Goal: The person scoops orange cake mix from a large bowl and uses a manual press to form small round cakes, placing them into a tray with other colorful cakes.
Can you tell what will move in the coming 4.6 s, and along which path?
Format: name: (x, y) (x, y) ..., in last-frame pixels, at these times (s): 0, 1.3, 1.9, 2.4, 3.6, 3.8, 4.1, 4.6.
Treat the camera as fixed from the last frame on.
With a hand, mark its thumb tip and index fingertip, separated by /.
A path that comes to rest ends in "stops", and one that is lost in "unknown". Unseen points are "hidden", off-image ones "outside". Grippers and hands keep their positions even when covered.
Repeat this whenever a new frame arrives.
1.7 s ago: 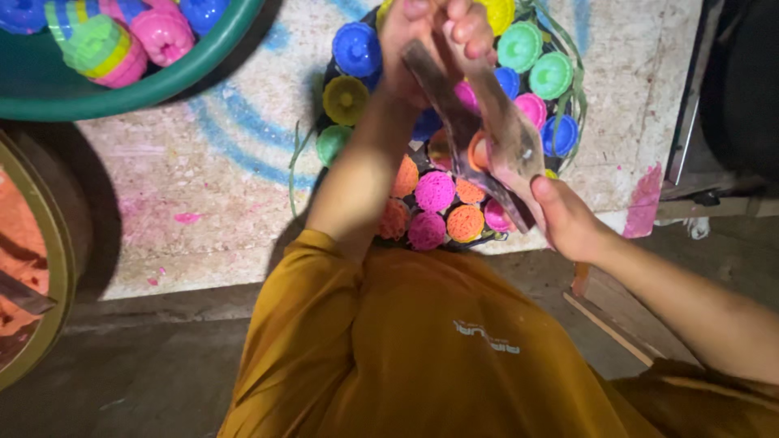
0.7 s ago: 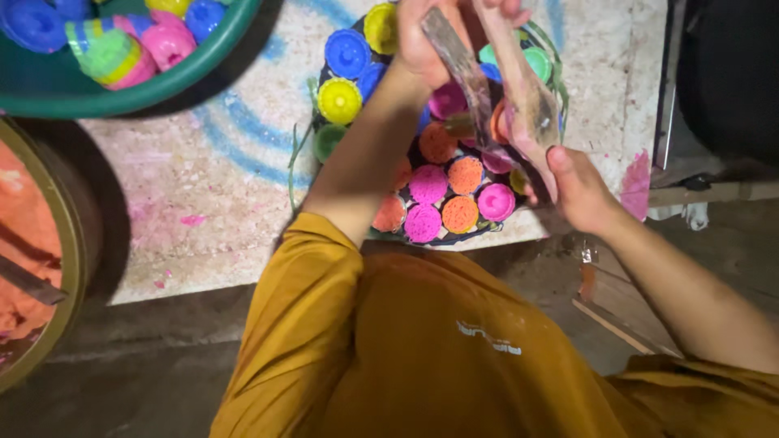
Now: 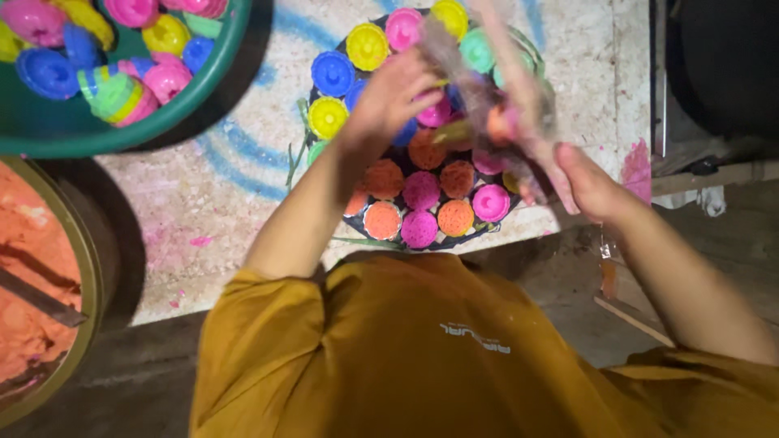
wooden hand press with brass nozzle: (502, 116) (462, 71) (477, 52) (485, 49) (637, 170) (632, 176) (636, 174) (641, 177)
left hand: (372, 35)/(433, 32) outside outside (409, 35)/(417, 45) (433, 94)/(429, 92) (431, 100)/(425, 95) (419, 109)/(410, 103) (427, 91)/(425, 90)
right hand: (568, 149)/(520, 176) (515, 76)/(521, 124) (522, 72)/(525, 112) (529, 90)/(529, 115) (642, 227)/(586, 204) (640, 229)/(583, 209) stops

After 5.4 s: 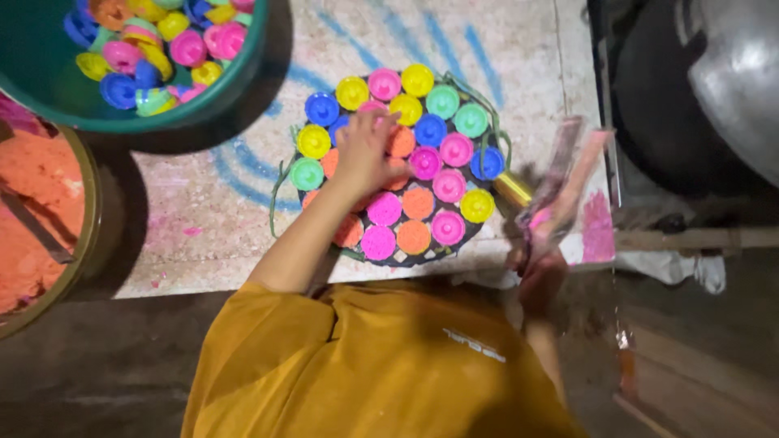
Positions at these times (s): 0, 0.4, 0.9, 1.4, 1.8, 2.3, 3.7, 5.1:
wooden hand press with brass nozzle: (550, 207) (351, 321) outside outside outside outside outside outside
metal knife: (30, 223) (30, 223) (30, 223) (30, 223) outside (4, 280) outside outside
left hand: (416, 176)/(408, 118) (359, 337)/(374, 300) outside/(104, 418) outside outside outside outside outside
right hand: (556, 253)/(525, 255) (404, 310)/(410, 254) (153, 427)/(209, 363) outside outside (45, 269)/(24, 265) outside outside

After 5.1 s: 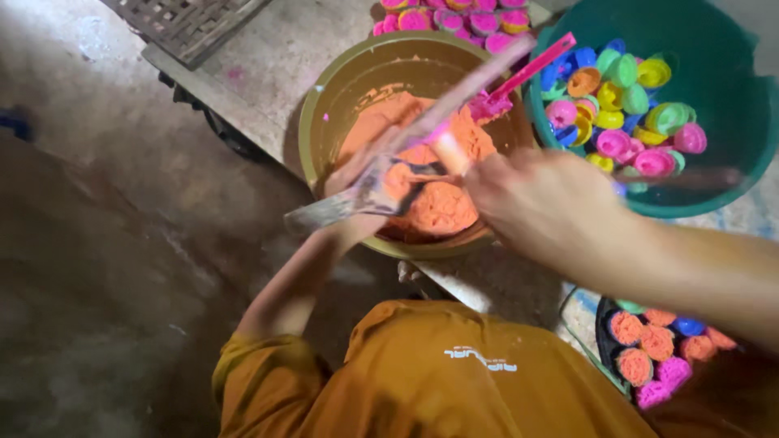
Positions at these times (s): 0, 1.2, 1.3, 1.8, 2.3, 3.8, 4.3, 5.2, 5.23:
wooden hand press with brass nozzle: (396, 164) (352, 107) (352, 105) (305, 69) (641, 325) outside outside outside outside
metal knife: (455, 179) (419, 188) (440, 169) (466, 184) (520, 199) hidden hidden hidden hidden
left hand: (401, 186)/(387, 146) (375, 151)/(360, 126) (372, 149)/(357, 125) (346, 111)/(335, 86) (595, 328)/(604, 305) outside (772, 389)/outside (738, 375)/(761, 397) (741, 376)/(763, 399)
right hand: (501, 196)/(499, 185) (446, 195)/(433, 166) (455, 193)/(443, 169) (464, 183)/(449, 147) (760, 371)/outside outside outside outside outside

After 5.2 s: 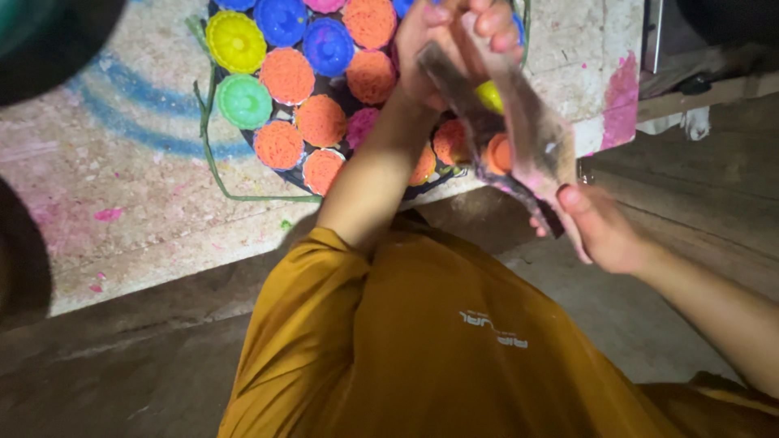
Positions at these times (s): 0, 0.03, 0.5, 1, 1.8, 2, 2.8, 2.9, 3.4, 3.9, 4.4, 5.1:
wooden hand press with brass nozzle: (511, 146) (513, 144) (518, 134) (529, 114) (519, 98) (513, 59) (503, 35) (503, 22) (497, 19) (513, 7) outside outside
left hand: (442, 9)/(477, 14) (445, 7)/(481, 15) outside unknown
right hand: (569, 191)/(534, 216) (572, 189)/(538, 212) (572, 179)/(539, 203) (585, 173)/(551, 180) (585, 121)/(531, 142) (575, 85)/(537, 126) (554, 66)/(546, 119) (555, 60)/(547, 109) (559, 51)/(554, 102) (571, 63)/(561, 101) (601, 59)/(564, 82) (507, 30)/(514, 53)

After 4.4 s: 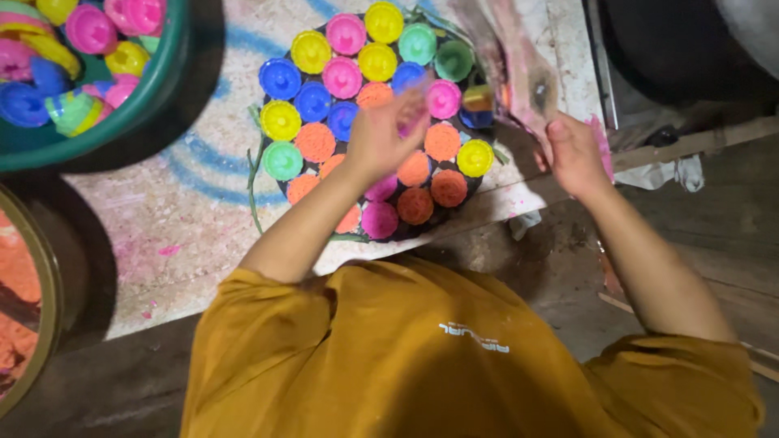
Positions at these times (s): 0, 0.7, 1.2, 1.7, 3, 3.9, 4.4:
wooden hand press with brass nozzle: (514, 83) (445, 92) (450, 90) (465, 78) (592, 149) (516, 160) outside
left hand: (428, 107)/(421, 60) (373, 18)/(385, 39) (380, 21)/(389, 41) (397, 61)/(413, 77) (409, 144)/(422, 119) (421, 189)/(421, 137) outside
right hand: (549, 121)/(533, 142) (475, 108)/(488, 124) (477, 107)/(492, 123) (512, 104)/(510, 133) (597, 199)/(550, 204) (531, 219)/(505, 208) outside

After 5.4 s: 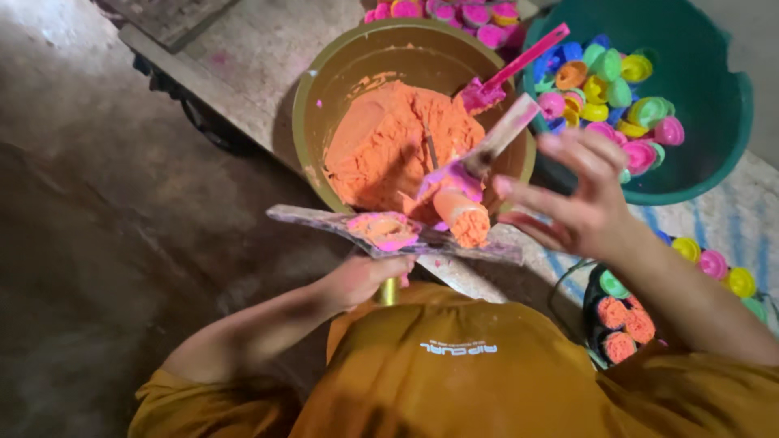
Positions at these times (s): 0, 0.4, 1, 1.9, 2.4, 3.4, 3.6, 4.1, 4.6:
wooden hand press with brass nozzle: (414, 219) (412, 216) (300, 152) (275, 137) (371, 170) (341, 139) (336, 116) (351, 98) (390, 132)
metal knife: (431, 146) (431, 146) (457, 139) (390, 165) (456, 156) (425, 146) (412, 207) (422, 190) (464, 147)
left hand: (410, 264)/(415, 261) (409, 257)/(410, 244) (339, 176)/(333, 166) (329, 163)/(311, 144) (397, 190)/(386, 138) (384, 160)/(347, 112) (381, 137)/(342, 92) (374, 116)/(321, 61) (377, 124)/(346, 74)
right hand: (503, 207)/(502, 194) (535, 210)/(490, 226) (465, 170)/(461, 155) (412, 175)/(395, 164) (493, 181)/(476, 159) (485, 190)/(458, 147) (433, 211)/(416, 176) (445, 200)/(431, 175) (490, 161)/(472, 144)

